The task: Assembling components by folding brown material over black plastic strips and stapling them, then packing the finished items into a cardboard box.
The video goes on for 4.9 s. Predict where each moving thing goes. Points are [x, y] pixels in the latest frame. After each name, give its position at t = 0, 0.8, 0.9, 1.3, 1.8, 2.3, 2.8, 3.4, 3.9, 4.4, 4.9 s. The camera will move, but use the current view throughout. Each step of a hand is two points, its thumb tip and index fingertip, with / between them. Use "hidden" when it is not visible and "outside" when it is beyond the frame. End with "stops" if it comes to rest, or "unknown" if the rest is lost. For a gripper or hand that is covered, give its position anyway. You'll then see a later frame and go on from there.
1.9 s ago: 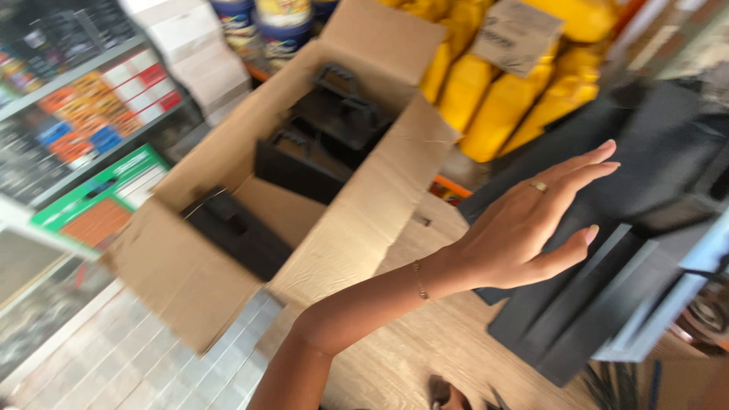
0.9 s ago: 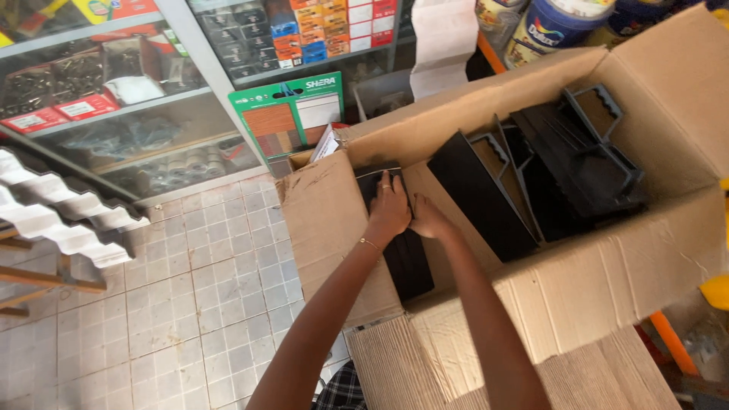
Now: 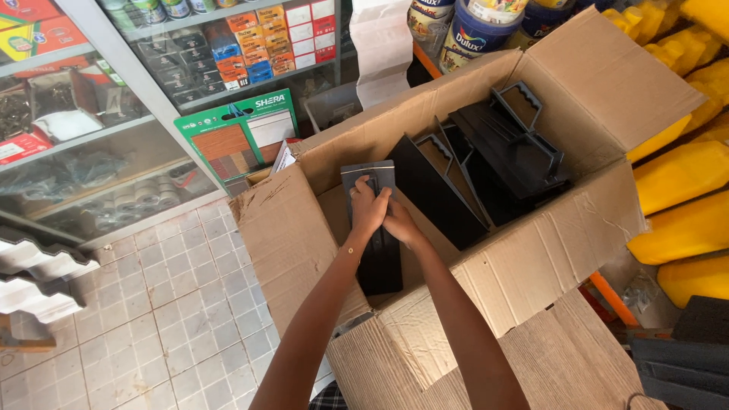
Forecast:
black plastic trowel: hidden [421, 177] [422, 178] [423, 181] [429, 174] [435, 195] [507, 321] outside outside outside outside
black plastic trowel: [436, 194] [423, 221] [424, 223] [423, 223] [414, 323] stops
left hand: [389, 189]/[366, 178] [420, 191]/[410, 176] [419, 197]/[410, 182] [418, 208]/[409, 183] [423, 179]/[426, 149] [438, 220]/[426, 201] [481, 399]/[490, 386] outside outside outside outside
right hand: [370, 214]/[376, 193] [414, 202]/[425, 209] [418, 197]/[426, 205] [416, 178]/[434, 177] [424, 184]/[430, 164] [426, 207]/[453, 184] [492, 343]/[505, 319] outside outside outside outside

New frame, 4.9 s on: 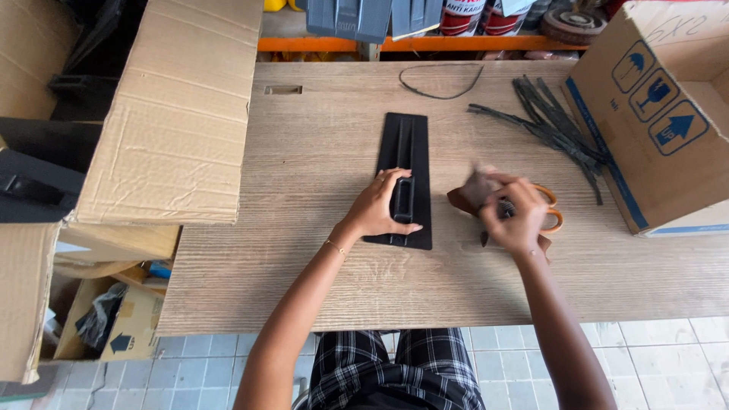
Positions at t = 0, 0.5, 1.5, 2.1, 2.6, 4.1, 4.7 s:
brown cloth: [478, 196] [480, 217] [476, 206] [483, 208] [489, 218] [483, 209] [467, 139]
right hand: [485, 200]/[489, 201] [430, 227]/[417, 219] [436, 226]/[415, 205] [437, 212]/[417, 188] [432, 214]/[421, 209] [417, 245]/[411, 211] [427, 139]/[421, 117]

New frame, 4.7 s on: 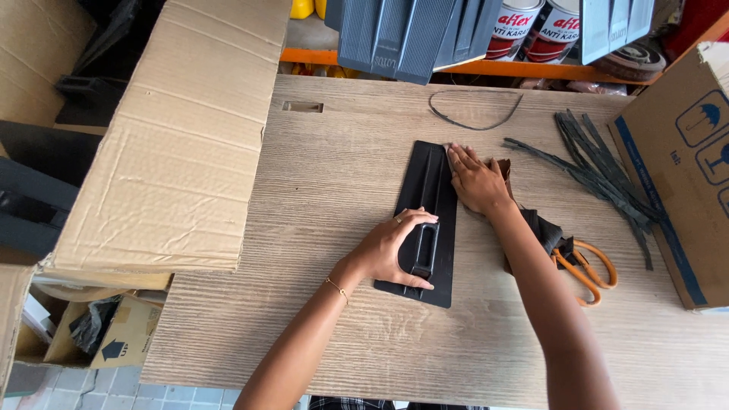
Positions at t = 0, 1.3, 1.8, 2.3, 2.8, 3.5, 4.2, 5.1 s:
brown cloth: [502, 188] [505, 218] [504, 204] [497, 229] [499, 188] [479, 198] [479, 194] [478, 201]
right hand: [453, 176]/[447, 150] [448, 210]/[439, 182] [449, 193]/[443, 167] [453, 202]/[444, 185] [452, 176]/[445, 161] [446, 220]/[446, 215] [446, 153]/[448, 149] [446, 159]/[447, 154]

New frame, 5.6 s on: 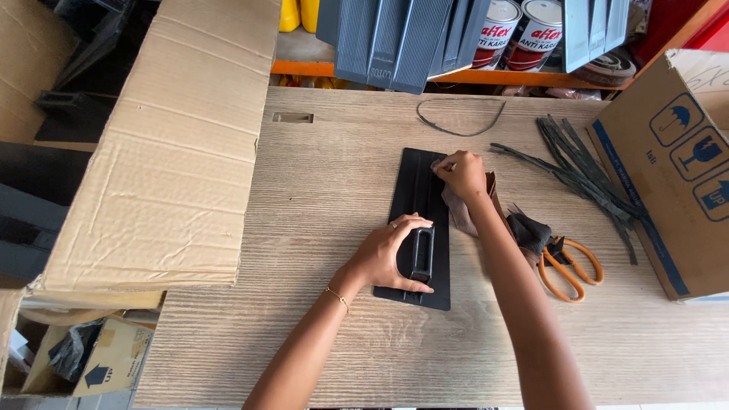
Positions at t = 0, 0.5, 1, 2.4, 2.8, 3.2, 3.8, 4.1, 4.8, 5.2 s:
brown cloth: [467, 207] [465, 204] [469, 193] [496, 198] [506, 265] [505, 237] [495, 198] [499, 213] [494, 179] [492, 186]
right hand: [436, 171]/[438, 166] [434, 168]/[435, 164] [438, 156]/[440, 152] [437, 194]/[433, 172] [445, 310]/[428, 281] [445, 245]/[433, 220] [438, 197]/[432, 172] [441, 219]/[429, 197] [439, 174]/[433, 152] [440, 186]/[434, 163]

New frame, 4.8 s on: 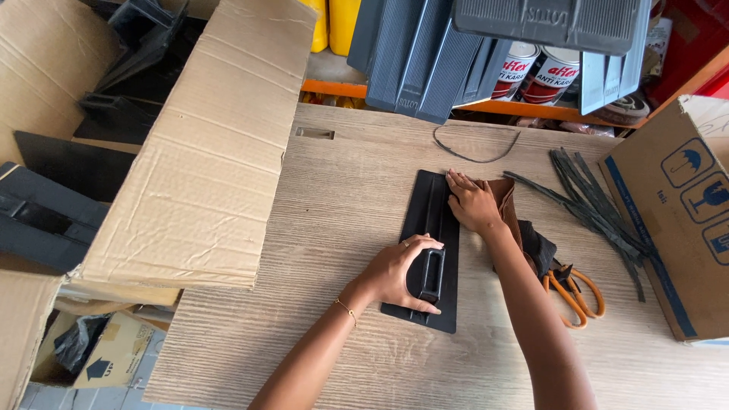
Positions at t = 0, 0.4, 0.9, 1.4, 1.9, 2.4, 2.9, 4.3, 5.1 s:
right hand: [450, 198]/[445, 177] [451, 211]/[446, 188] [451, 219]/[443, 198] [449, 212]/[443, 186] [447, 207]/[444, 182] [446, 204]/[444, 180] [449, 211]/[444, 186] stops

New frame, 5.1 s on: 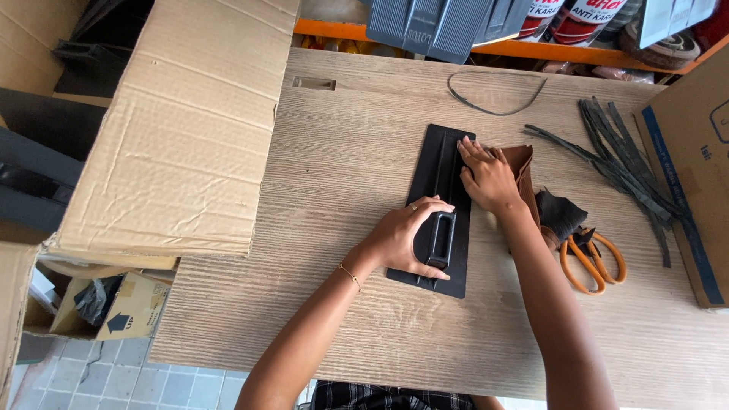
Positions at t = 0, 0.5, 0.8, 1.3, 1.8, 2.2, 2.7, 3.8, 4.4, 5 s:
right hand: [463, 171]/[458, 146] [465, 182]/[457, 159] [467, 183]/[456, 164] [467, 183]/[457, 157] [470, 185]/[456, 161] [467, 185]/[455, 159] [466, 174]/[456, 147] [466, 176]/[456, 152] [463, 166]/[456, 143] [459, 169]/[456, 143]

